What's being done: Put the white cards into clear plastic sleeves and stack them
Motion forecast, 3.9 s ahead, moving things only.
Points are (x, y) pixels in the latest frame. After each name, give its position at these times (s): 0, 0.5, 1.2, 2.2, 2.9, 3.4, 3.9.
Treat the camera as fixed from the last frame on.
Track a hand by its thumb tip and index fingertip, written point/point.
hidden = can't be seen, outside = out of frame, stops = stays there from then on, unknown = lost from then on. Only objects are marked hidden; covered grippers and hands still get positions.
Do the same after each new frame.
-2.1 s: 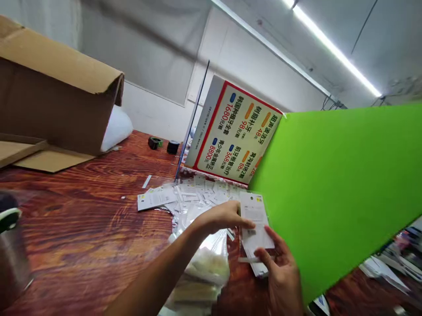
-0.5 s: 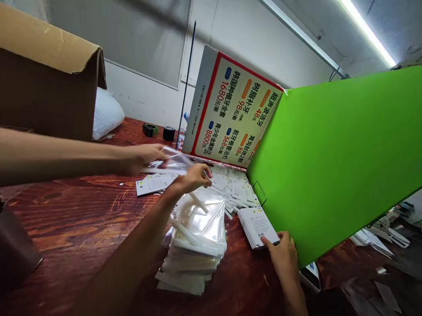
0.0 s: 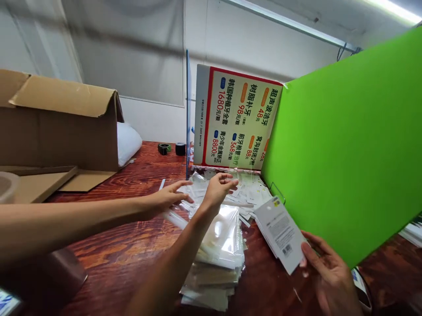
white printed card: (281, 233) (274, 239) (271, 242) (269, 193) hidden hidden hidden
clear plastic sleeve: (224, 198) (248, 218) (247, 215) (269, 197) hidden hidden hidden
white printed card: hidden hidden hidden hidden (279, 231) (290, 225) (259, 242)
clear plastic sleeve: hidden hidden hidden hidden (208, 213) (211, 215) (230, 207)
left hand: (239, 181)/(234, 179) (258, 196)/(255, 194) (261, 192)/(250, 190) (263, 221)/(258, 218) (198, 208)/(200, 205) (211, 192)/(211, 198) (238, 179)/(236, 187)
right hand: (302, 245)/(301, 234) (293, 246)/(291, 237) (295, 247)/(290, 239) (279, 207)/(285, 200) (285, 239)/(293, 238) (301, 232)/(309, 234) (276, 243)/(275, 235)

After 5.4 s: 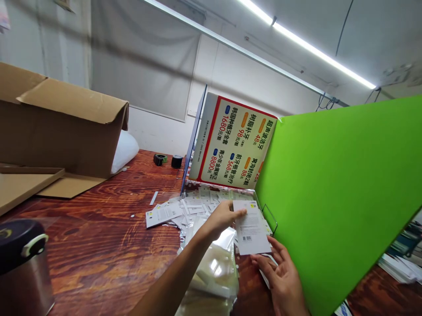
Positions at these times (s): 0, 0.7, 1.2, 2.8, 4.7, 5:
clear plastic sleeve: (250, 228) (256, 235) hidden hidden hidden hidden
white printed card: hidden hidden (268, 255) (254, 266) (264, 286) (261, 289)
clear plastic sleeve: hidden hidden (216, 238) (235, 211) (166, 249) (166, 249)
left hand: (247, 211)/(246, 213) (256, 229)/(250, 235) (212, 232)/(204, 226) (239, 191)/(236, 192) unknown
right hand: (260, 253)/(267, 238) (264, 252)/(267, 236) (274, 263)/(280, 265) (274, 265)/(272, 258) (283, 287)/(282, 280) (277, 283)/(274, 276)

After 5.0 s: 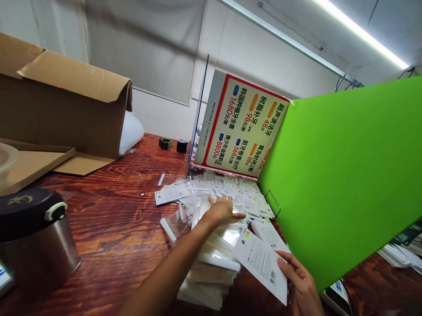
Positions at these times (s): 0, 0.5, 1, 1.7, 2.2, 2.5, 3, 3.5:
white printed card: (262, 264) (253, 247) (258, 249) (257, 233) (262, 224) (265, 222) (265, 208) (269, 207)
clear plastic sleeve: (224, 232) (221, 231) (222, 230) (234, 224) (254, 219) (259, 217) (263, 204) (270, 200)
left hand: (246, 217)/(232, 202) (240, 211)/(232, 208) (240, 213)/(232, 205) (248, 230)/(238, 202) (255, 212)/(242, 192) (256, 208)/(241, 203) (259, 192)/(261, 190) (271, 218)/(276, 210)
right hand: (278, 260)/(275, 254) (265, 242)/(265, 241) (268, 244)/(267, 243) (266, 230)/(271, 231) (276, 228)/(283, 230) (280, 225)/(287, 228) (273, 230)/(287, 219) (272, 229)/(292, 211)

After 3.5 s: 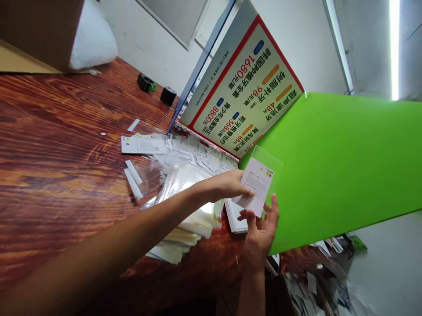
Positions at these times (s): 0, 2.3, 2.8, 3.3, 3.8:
white printed card: hidden (250, 217) (255, 216) (234, 243) (232, 209)
clear plastic sleeve: hidden (61, 198) (113, 178) (220, 199) (232, 161)
left hand: (256, 197)/(260, 191) (86, 204)/(41, 200) (128, 186)/(101, 182) (236, 183)/(217, 185) (247, 171)/(229, 176)
right hand: (252, 206)/(273, 195) (257, 230)/(254, 226) (260, 233)/(252, 232) (259, 244)/(241, 240) (253, 213)/(239, 210)

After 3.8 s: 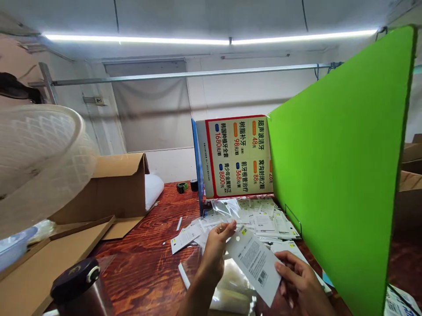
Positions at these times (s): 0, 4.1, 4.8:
white printed card: hidden (274, 237) (255, 245)
clear plastic sleeve: hidden (218, 238) (240, 231)
left hand: (238, 221)/(235, 231) (227, 208)/(220, 218) (238, 216)/(237, 224)
right hand: (274, 260)/(269, 260) (294, 247)/(299, 248) (271, 248)/(284, 247)

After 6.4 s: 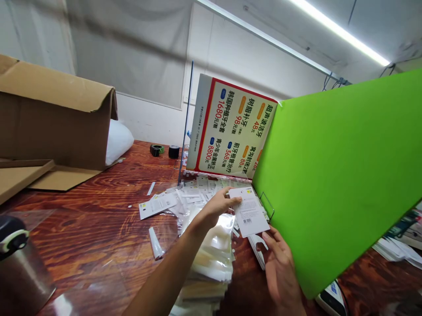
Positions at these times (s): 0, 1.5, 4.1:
white printed card: (249, 212) (250, 206) (209, 156)
clear plastic sleeve: (250, 215) (251, 209) (211, 162)
left hand: (244, 199)/(240, 194) (256, 215)/(238, 177) (218, 169)/(201, 154)
right hand: (264, 232)/(265, 224) (258, 223)/(259, 228) (286, 169)/(287, 169)

